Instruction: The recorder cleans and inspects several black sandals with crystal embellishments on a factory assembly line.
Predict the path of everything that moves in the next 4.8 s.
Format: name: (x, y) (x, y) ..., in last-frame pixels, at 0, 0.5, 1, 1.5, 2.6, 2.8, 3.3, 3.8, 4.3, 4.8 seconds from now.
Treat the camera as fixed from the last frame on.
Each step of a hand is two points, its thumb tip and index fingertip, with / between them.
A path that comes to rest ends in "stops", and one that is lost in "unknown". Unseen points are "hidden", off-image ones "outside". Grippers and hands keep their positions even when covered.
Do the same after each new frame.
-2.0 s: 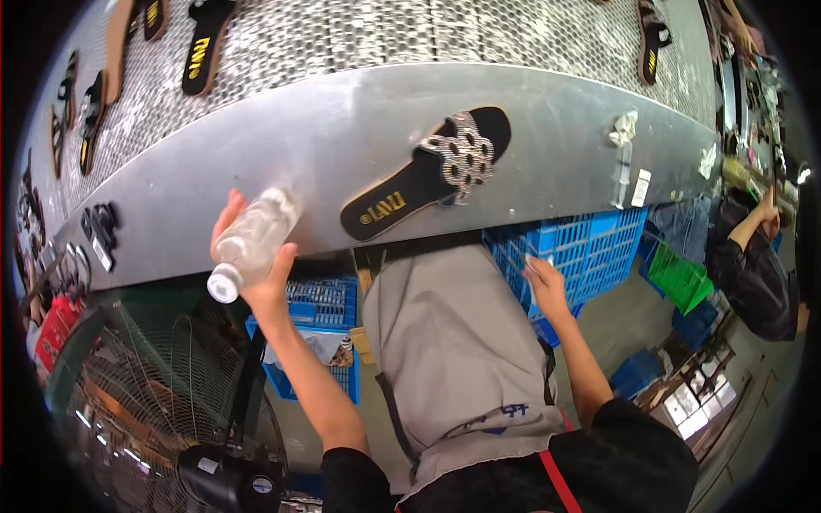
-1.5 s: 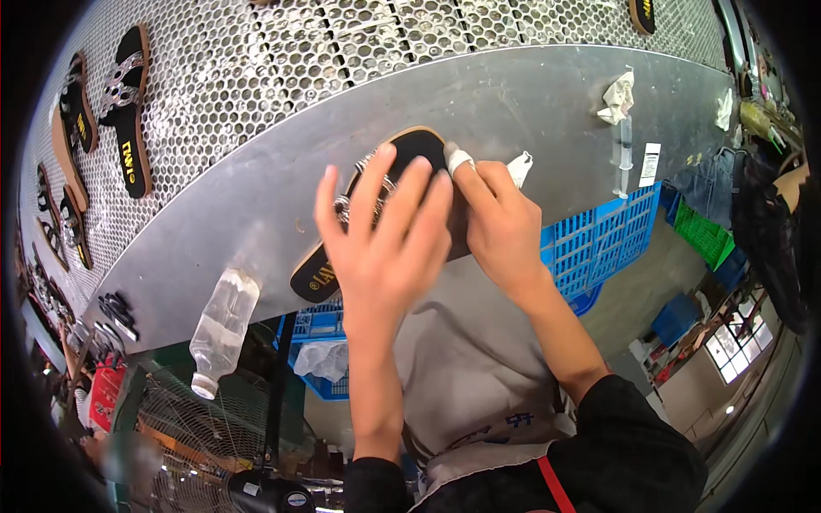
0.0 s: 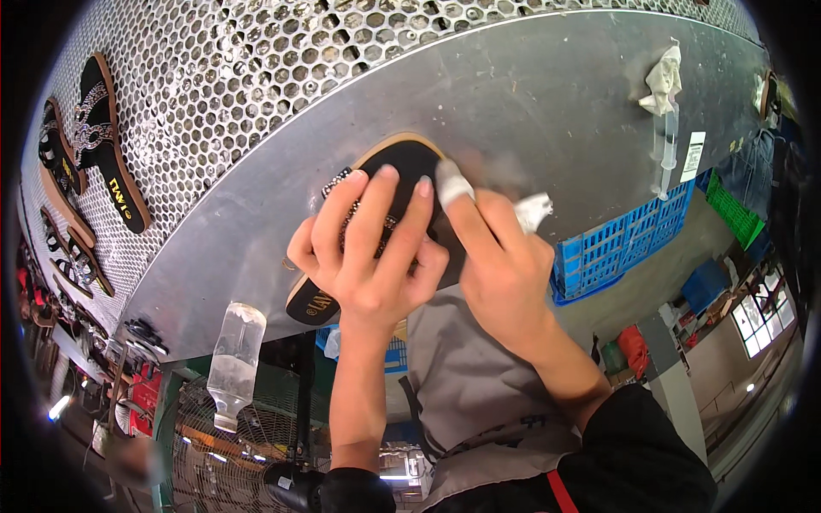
white wiping cloth: (500, 201) (487, 193) (476, 182) (470, 180) (453, 174) (455, 231) (573, 341) (524, 255) stops
black crystal sandal: (369, 224) (354, 229) (344, 235) (336, 240) (326, 271) (319, 276) (306, 320) (309, 270) (442, 494) outside
left hand: (412, 227)/(422, 191) (401, 233)/(408, 196) (391, 238)/(402, 200) (385, 239)/(395, 205) (357, 241)/(326, 204) (352, 247)/(322, 212) (264, 316)/(216, 294) (328, 301)/(252, 280) (447, 506)/(418, 501) outside
right hand: (460, 226)/(450, 193) (442, 226)/(435, 193) (436, 231)/(431, 202) (433, 228)/(419, 191) (402, 209)/(383, 163) (411, 250)/(398, 218) (544, 340)/(558, 322) (506, 376)/(516, 368) outside/(435, 490) outside

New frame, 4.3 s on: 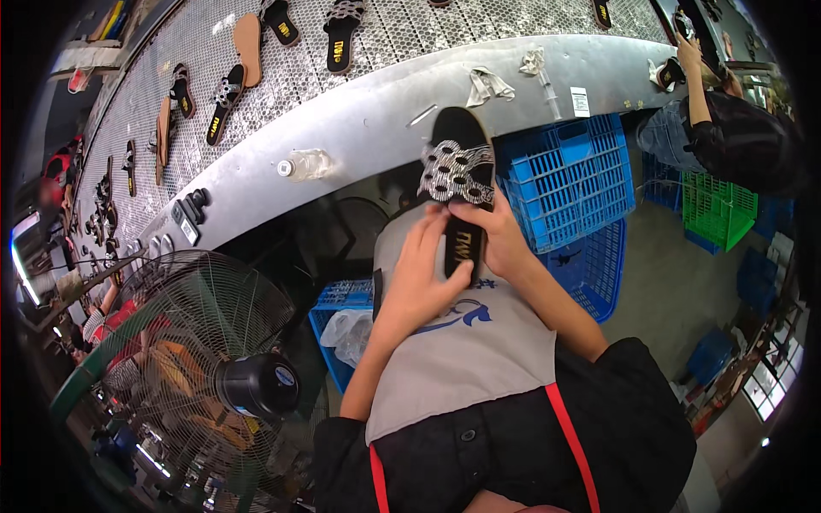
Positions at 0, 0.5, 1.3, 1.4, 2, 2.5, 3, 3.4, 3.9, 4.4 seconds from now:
black crystal sandal: (459, 190) (438, 251) (484, 86) (486, 62) (442, 104) (455, 219) (457, 210) (459, 211) (459, 213) (436, 232)
left hand: (460, 260)/(438, 214) (428, 214)/(406, 158) outside outside (429, 50)/(436, 46) (438, 179)/(449, 176) (441, 174)/(447, 172) (441, 171)/(449, 173) (442, 167)/(451, 163) (387, 160)/(420, 150)
right hand: (455, 208)/(455, 167) (436, 306)/(436, 220) (489, 162)/(468, 94) (492, 136)/(469, 74) (484, 91)/(450, 76) (455, 184)/(449, 185) (456, 179)/(452, 179) (456, 179)/(453, 181) (457, 175)/(452, 178) (472, 268)/(445, 228)

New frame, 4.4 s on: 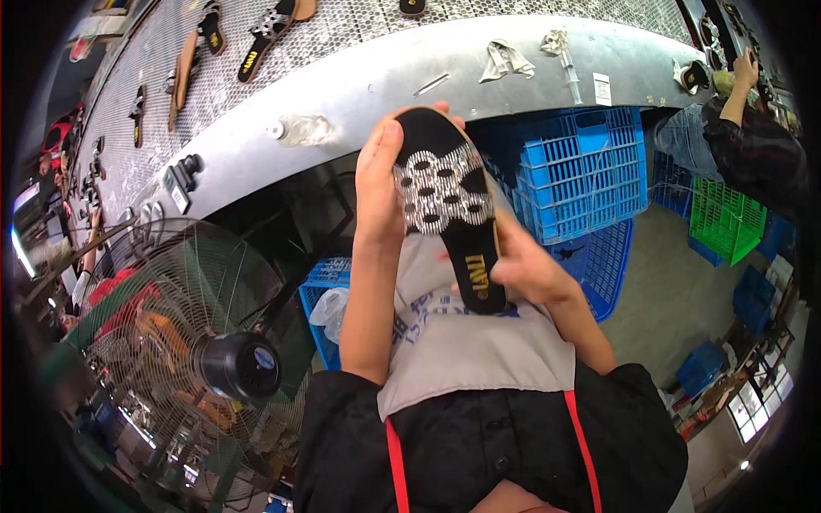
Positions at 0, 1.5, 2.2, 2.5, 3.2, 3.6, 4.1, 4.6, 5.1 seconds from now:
black crystal sandal: (449, 205) outside outside outside (444, 155) (441, 144) (437, 130) (459, 164) outside
left hand: (400, 120)/(439, 114) outside outside outside (440, 161)/(449, 158) (442, 163)/(443, 155) (443, 166)/(442, 162) (457, 142)/(470, 137) (368, 33)/(382, 37)
right hand: (488, 249)/(458, 203) outside outside outside (455, 154)/(447, 156) (453, 156)/(451, 149) (454, 163)/(455, 152) (474, 149)/(467, 145) outside

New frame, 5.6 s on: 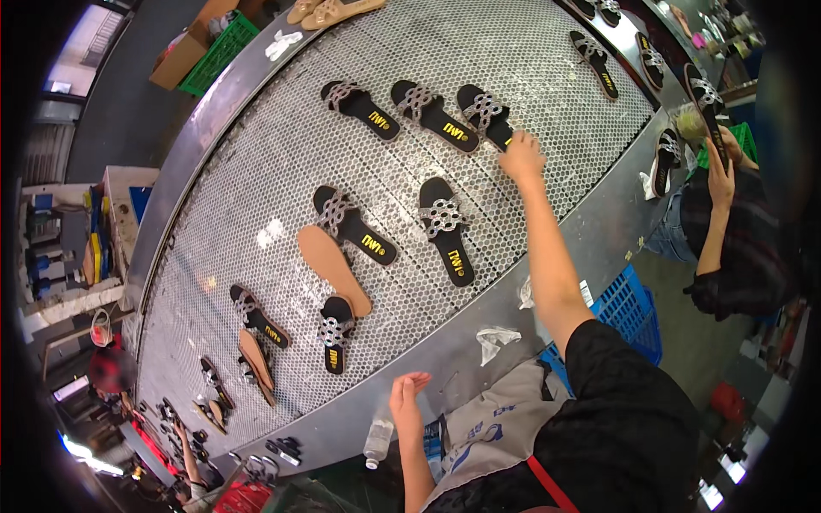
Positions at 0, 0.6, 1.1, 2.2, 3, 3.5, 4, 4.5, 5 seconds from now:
black crystal sandal: (489, 118) (445, 434) (453, 503) (454, 503) (427, 496) (397, 397) (335, 107) (338, 115) (338, 115)
black crystal sandal: (435, 115) (435, 115) (435, 115) (435, 115) (435, 115) (435, 115) (435, 115) (474, 103) (383, 422)
left hand: (405, 379)/(417, 376) (434, 400)/(369, 360) (455, 458)/(398, 409) (370, 420)/(391, 411) (352, 420)/(362, 393) (342, 356)/(372, 328) (364, 354)/(399, 348) (352, 408)/(376, 399) (369, 408)/(339, 372)
right hand: (496, 155)/(513, 131) (492, 437)/(489, 406) (507, 502)/(490, 476) (488, 473)/(473, 473) (481, 452)/(458, 456) (450, 381)/(432, 379) (363, 140)/(364, 118) (476, 129)/(486, 88) (429, 438)/(429, 390)

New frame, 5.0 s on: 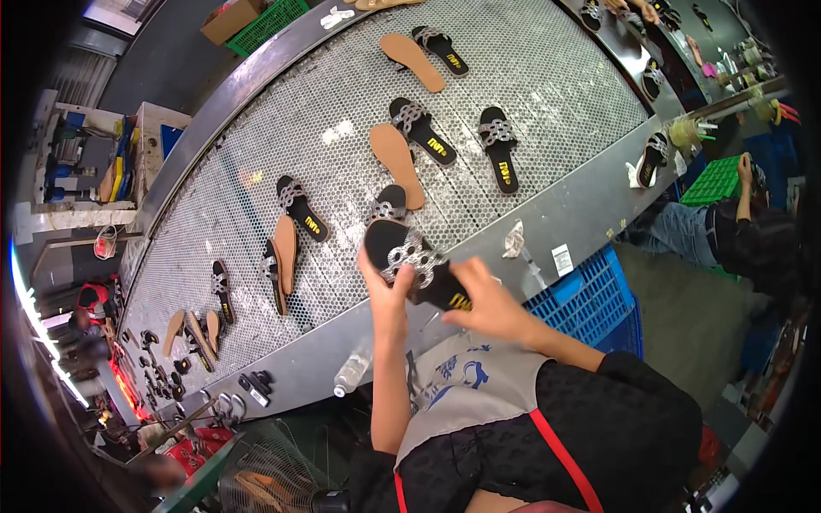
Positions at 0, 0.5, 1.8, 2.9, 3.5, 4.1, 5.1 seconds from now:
white wiping cloth: (492, 274) (492, 274) (492, 274) (492, 274) (492, 274) (448, 293) (438, 336)
black crystal sandal: (418, 267) (404, 309) (380, 316) (402, 383) (389, 374) (386, 397) (404, 391)
left hand: (404, 262)/(378, 237) (377, 295)/(358, 282) (363, 302)/(329, 275) (375, 345)/(356, 317) (353, 349)/(336, 322) (353, 381)/(335, 354) (385, 360)/(371, 321)
right hand: (447, 316)/(455, 264) (423, 311)/(416, 278) (422, 367)/(400, 308) (438, 370)/(409, 351) (423, 365)/(409, 350) (455, 276)/(457, 272) (445, 323)/(446, 324)

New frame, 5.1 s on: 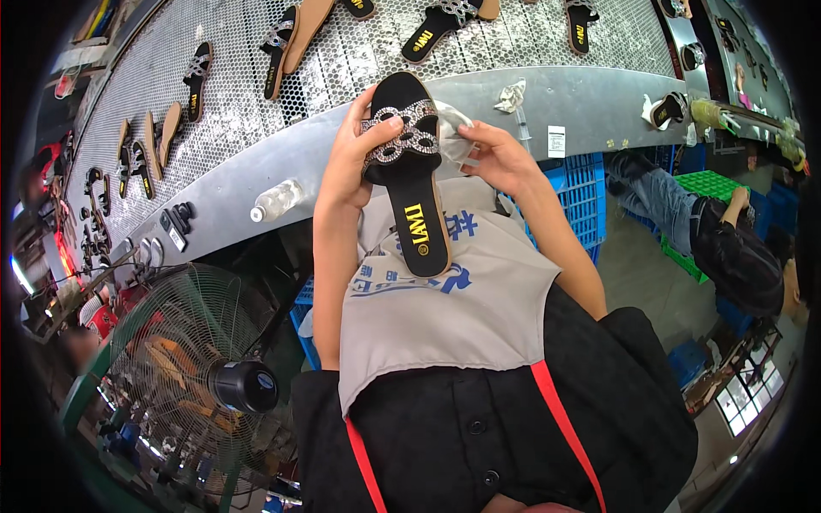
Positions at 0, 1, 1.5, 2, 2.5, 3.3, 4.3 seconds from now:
white wiping cloth: (453, 135) (465, 149) (462, 173) (479, 159) (401, 204) (421, 272) (424, 220)
black crystal sandal: (409, 171) (400, 174) (407, 183) (396, 186) (363, 202) (348, 214) (325, 213)
left hand: (398, 122)/(383, 90) (378, 135)/(396, 67) (389, 144)/(398, 75) (374, 143)/(383, 88) (344, 155)/(329, 116) (323, 174)/(307, 141) (288, 184)/(272, 159)
right hand: (462, 127)/(459, 132) (484, 140)/(458, 133) (476, 149)/(449, 140) (492, 115)/(477, 124) (424, 225)/(394, 216) (444, 294)/(417, 301) (440, 243)/(416, 242)

